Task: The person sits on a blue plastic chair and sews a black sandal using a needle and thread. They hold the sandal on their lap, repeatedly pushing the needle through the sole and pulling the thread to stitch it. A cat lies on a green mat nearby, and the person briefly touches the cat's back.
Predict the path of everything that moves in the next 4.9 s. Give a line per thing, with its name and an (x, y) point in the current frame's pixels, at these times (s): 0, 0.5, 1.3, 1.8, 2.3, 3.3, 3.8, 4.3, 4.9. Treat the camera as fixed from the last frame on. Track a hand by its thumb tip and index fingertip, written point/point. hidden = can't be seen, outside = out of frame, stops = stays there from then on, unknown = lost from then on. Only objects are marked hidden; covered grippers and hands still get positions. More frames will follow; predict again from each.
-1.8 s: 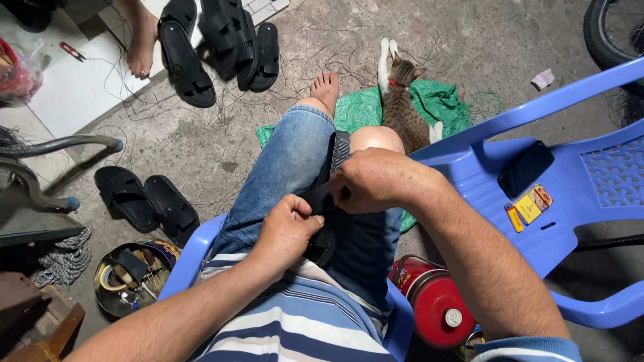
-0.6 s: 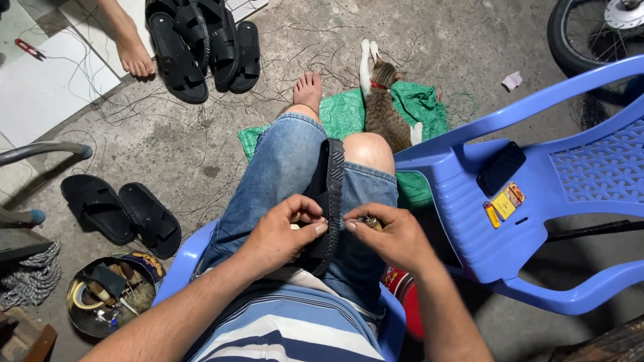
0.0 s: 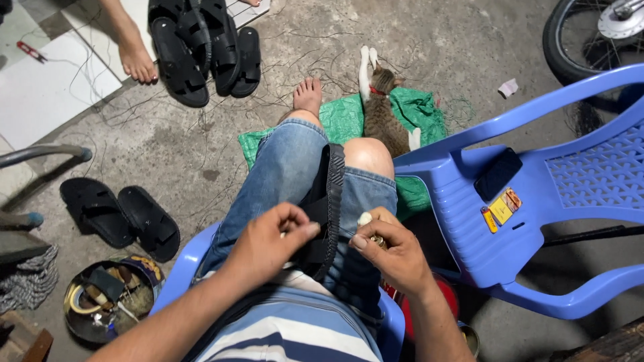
black sandal: (324, 211) (325, 206) (317, 213) (321, 211) (320, 210) (315, 193) (318, 178) (344, 198) (332, 211)
brass-handled sewing awl: (374, 240) (339, 238) (350, 223) (364, 222) (366, 227) (341, 254) (351, 251) (360, 249) (363, 255)
left hand: (314, 229)/(306, 230) (314, 238)/(309, 219) (294, 246)/(294, 248) (311, 248)/(304, 236) (304, 239)/(311, 226) (319, 217)/(298, 211) (313, 207)/(312, 197) (340, 233)/(325, 235) (318, 200)/(312, 197)
right hand: (356, 240)/(356, 244) (330, 240)/(321, 231) (342, 221)/(343, 214) (346, 226)/(344, 224) (343, 222)/(340, 221) (313, 249)/(333, 249) unknown

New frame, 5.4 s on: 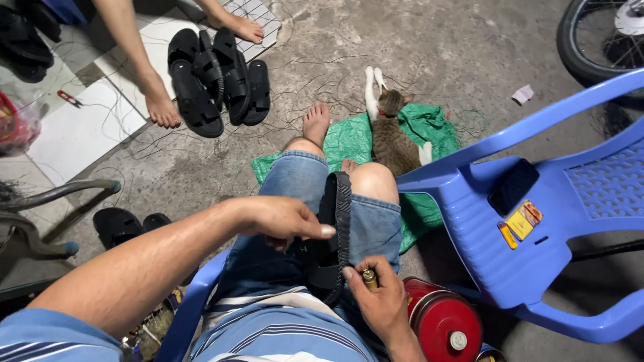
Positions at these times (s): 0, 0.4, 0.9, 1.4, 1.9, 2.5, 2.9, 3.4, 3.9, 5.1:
brass-handled sewing awl: (369, 278) (362, 281) (361, 279) (364, 281) (358, 254) hidden hidden hidden hidden (389, 252)
left hand: (337, 232)/(301, 235) (334, 255)/(323, 252) (325, 251)/(321, 230) (96, 150)/(116, 141) (329, 259)/(335, 225) (332, 256)/(339, 221) (344, 261)/(345, 226) (284, 246)/(288, 245) (321, 228)/(323, 217) (336, 258)/(338, 253)
right hand: (348, 272)/(360, 274) (336, 282)/(353, 275) (334, 282)/(352, 275) (337, 285)/(353, 278) (369, 270)/(351, 248) (371, 262)/(349, 241) (355, 261)/(350, 244) (351, 261)/(347, 244) (350, 263)/(348, 242) (361, 242)/(363, 260)

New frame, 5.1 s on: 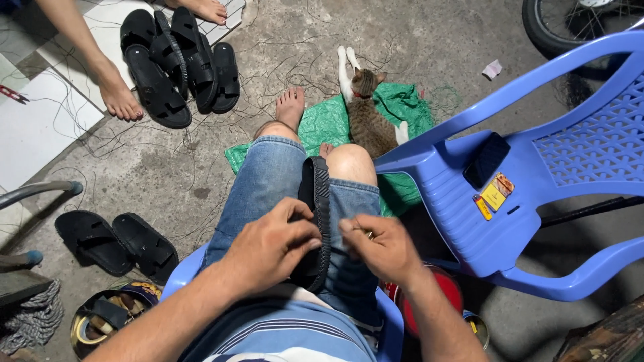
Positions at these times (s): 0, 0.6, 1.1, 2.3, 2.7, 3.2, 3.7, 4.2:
brass-handled sewing awl: (368, 234) (361, 237) (355, 239) (362, 242) (405, 280) (345, 234) hidden hidden
left hand: (315, 244)/(317, 239) (307, 256)/(309, 252) (307, 245)/(322, 225) (298, 202)/(320, 194) (152, 149)/(165, 171) (300, 231)/(300, 203) (300, 237)/(301, 220) (322, 251)/(324, 204)
right hand: (340, 226)/(343, 244) (632, 227)/(625, 228) (341, 236)/(341, 234) (335, 241)/(336, 241) (383, 281)/(382, 287) (362, 251)/(341, 231) (347, 235)/(330, 226) (345, 242)/(330, 223)

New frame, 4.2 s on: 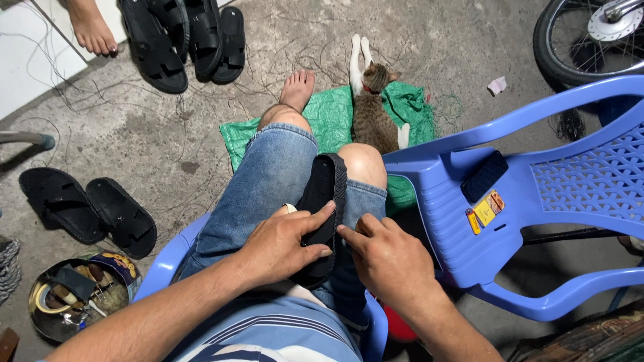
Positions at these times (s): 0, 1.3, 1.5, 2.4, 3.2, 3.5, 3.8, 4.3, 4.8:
left hand: (327, 254)/(335, 205) (330, 285)/(351, 257) (319, 283)/(346, 254) (332, 246)/(338, 208) (324, 245)/(339, 213) (325, 246)/(338, 210) (324, 245)/(329, 209) (323, 243)/(331, 209) (326, 250)/(339, 213)
right hand: (354, 248)/(339, 227) (358, 248)/(354, 239) (354, 250)/(351, 237) (352, 247)/(344, 229) (361, 253)/(341, 229) (390, 254)/(367, 227) (368, 249)/(350, 233) (366, 247)/(348, 233) (359, 248)/(345, 228)

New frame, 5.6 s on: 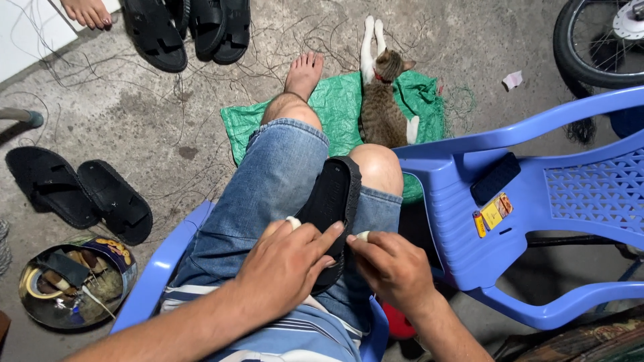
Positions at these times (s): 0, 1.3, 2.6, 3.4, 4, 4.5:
black sandal: (330, 218) (332, 228) (336, 237) (331, 238) stops
left hand: (333, 260)/(341, 225) (323, 242)/(332, 242) (351, 263)/(366, 243) (321, 272)/(331, 271) (286, 247)/(294, 239) (328, 207)/(342, 218)
right hand: (356, 251)/(350, 238) (358, 261)/(352, 241) (401, 283)/(376, 249) (395, 264)/(390, 257) (369, 267)/(369, 262) (367, 251)/(362, 248)

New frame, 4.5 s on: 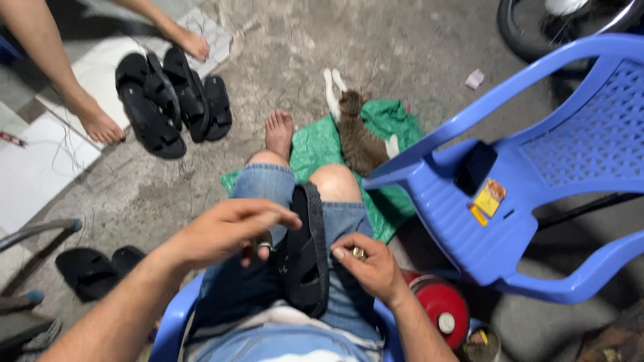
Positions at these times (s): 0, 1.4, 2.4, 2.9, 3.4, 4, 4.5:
brass-handled sewing awl: (357, 252) hidden hidden hidden hidden (358, 247) (383, 256)
left hand: (277, 216)/(297, 224) (306, 266)/(303, 244) (255, 269)/(255, 264) (292, 239)/(299, 231) (287, 249)/(325, 244) (313, 253)/(314, 249) (308, 270)/(310, 266)
right hand: (337, 251)/(334, 251) (347, 260)/(322, 246) (331, 269)/(315, 251) (329, 265)/(322, 247) (391, 261)/(368, 230) (334, 246)/(328, 238) (352, 259)/(352, 265)

